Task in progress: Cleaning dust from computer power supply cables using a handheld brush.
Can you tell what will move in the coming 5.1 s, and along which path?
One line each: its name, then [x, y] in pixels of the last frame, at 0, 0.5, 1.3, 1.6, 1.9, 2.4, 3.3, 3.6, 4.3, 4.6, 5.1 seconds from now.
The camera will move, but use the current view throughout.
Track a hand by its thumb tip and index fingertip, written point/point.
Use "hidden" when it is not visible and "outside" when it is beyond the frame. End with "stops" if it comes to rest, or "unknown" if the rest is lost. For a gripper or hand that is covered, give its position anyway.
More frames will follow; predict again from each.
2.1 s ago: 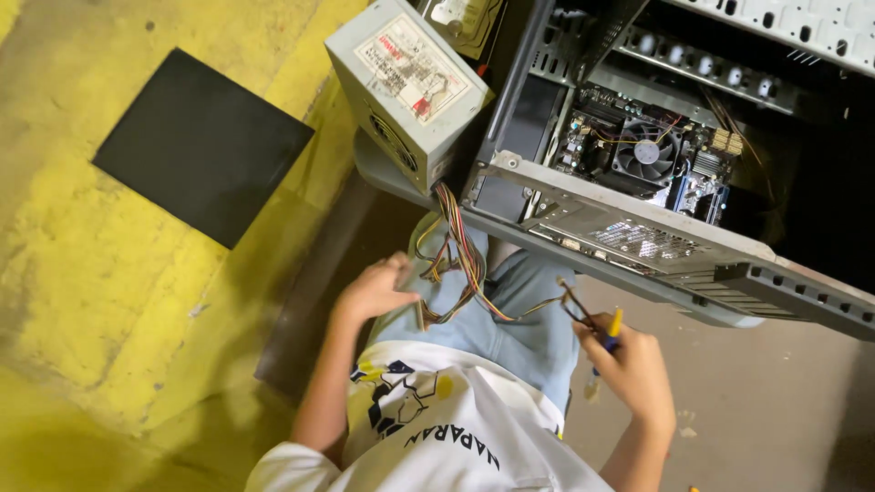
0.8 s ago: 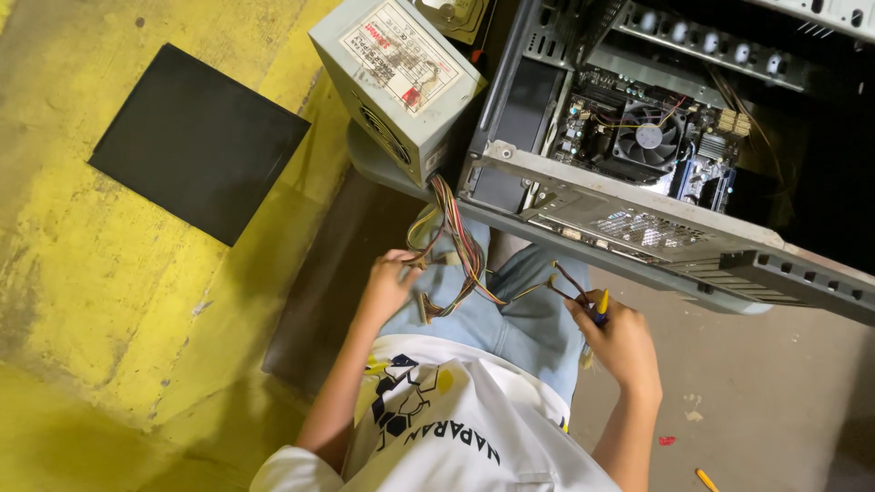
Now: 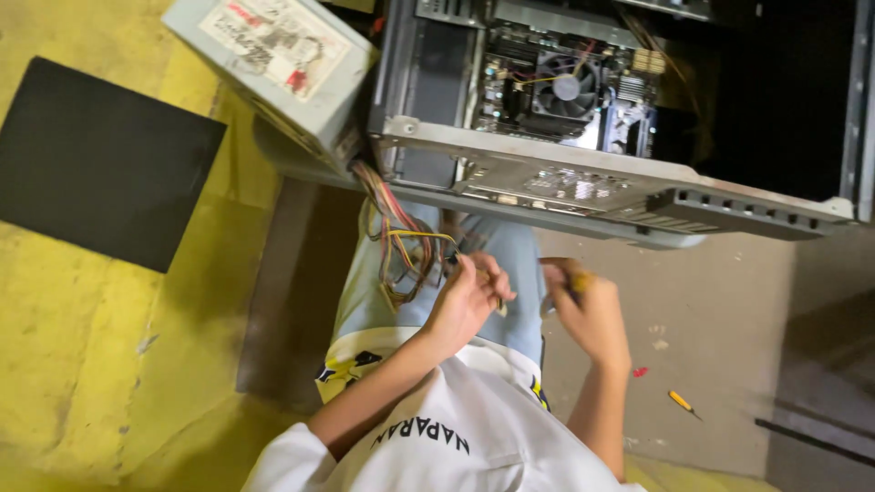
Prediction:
brush with blue and yellow handle: [571, 284] [618, 357] [580, 338] [567, 343] [585, 355] [564, 335] [589, 335] [546, 325] [465, 288] [462, 325] [438, 314]
bundle of multicolored power supply cables: [407, 246] [423, 247] [424, 248] [421, 248] [417, 248] [413, 246] [416, 252] [424, 254] [420, 256] [421, 270] [408, 261]
left hand: [459, 255]/[493, 269] [472, 252]/[507, 262] [475, 254]/[521, 258] [467, 259]/[520, 265] [444, 253]/[518, 269] [431, 252]/[514, 262] [435, 265]/[521, 273] [503, 313]/[519, 301] [495, 323]/[499, 315] [491, 316]/[496, 296] [505, 335]/[502, 314]
right hand: [544, 277]/[543, 276] [602, 329]/[580, 331] [561, 320]/[549, 320] [543, 332]/[528, 320] [576, 352]/[551, 340] [553, 322]/[538, 303] [568, 312]/[541, 296] [525, 304]/[505, 294] [447, 274]/[447, 285] [454, 359]/[427, 313] [426, 327]/[413, 329]

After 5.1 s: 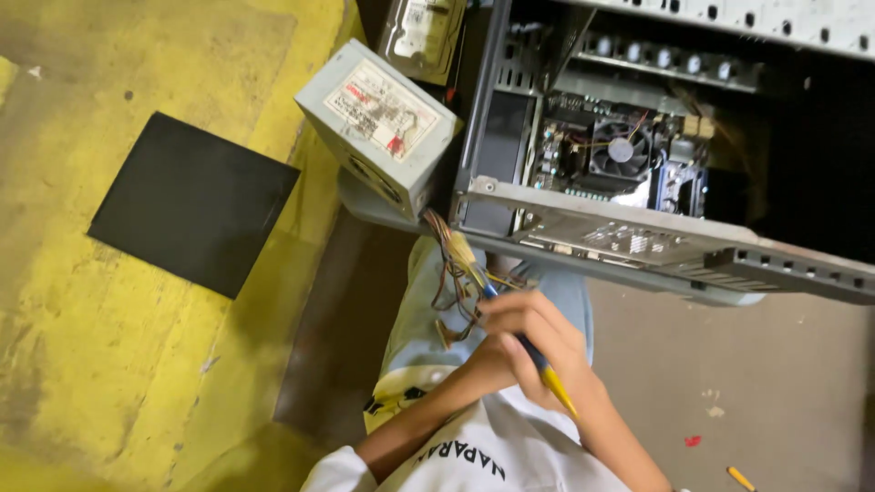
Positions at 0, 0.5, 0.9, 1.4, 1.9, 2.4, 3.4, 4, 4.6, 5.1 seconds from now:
brush with blue and yellow handle: [514, 325] [470, 268] [484, 275] [489, 285] [503, 286] [495, 283] [498, 277] [527, 276] [537, 302] [529, 307]
left hand: [553, 356]/[549, 336] [544, 355]/[544, 363] [547, 350]/[550, 377] [540, 360]/[544, 372] [541, 344]/[542, 367] [540, 352]/[537, 360] [524, 348]/[524, 364] [493, 304]/[485, 303] [438, 291]/[436, 278] [449, 298]/[445, 286]
right hand: [506, 335]/[488, 338] [461, 265]/[459, 276] [469, 268]/[467, 291] [475, 281]/[473, 305] [487, 282]/[486, 304] [481, 285]/[480, 306] [486, 271]/[487, 293] [517, 262]/[519, 293] [533, 302]/[517, 322] [513, 298]/[515, 325]

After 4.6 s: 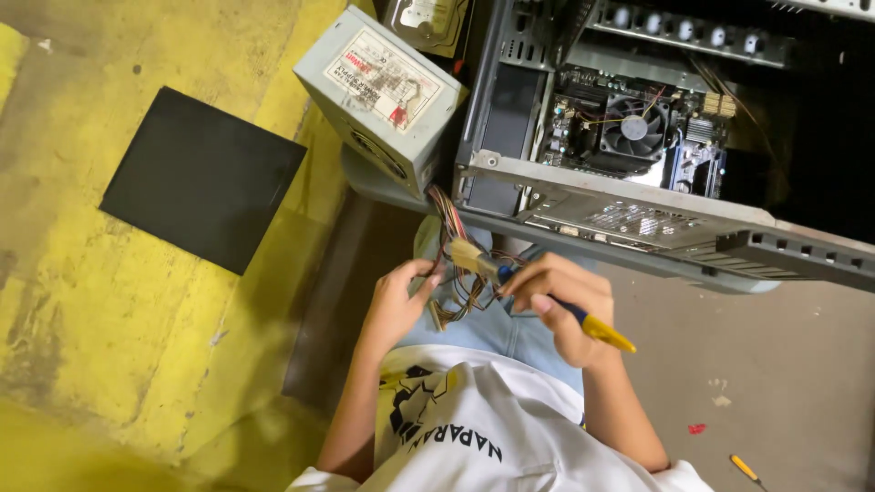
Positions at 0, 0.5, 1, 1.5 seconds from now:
left hand: [440, 283]/[438, 270] [450, 290]/[447, 279] [459, 286]/[454, 275] [454, 282]/[452, 273]
right hand: [534, 293]/[517, 314] [514, 289]/[515, 317] [524, 298]/[510, 319] [536, 288]/[526, 309]

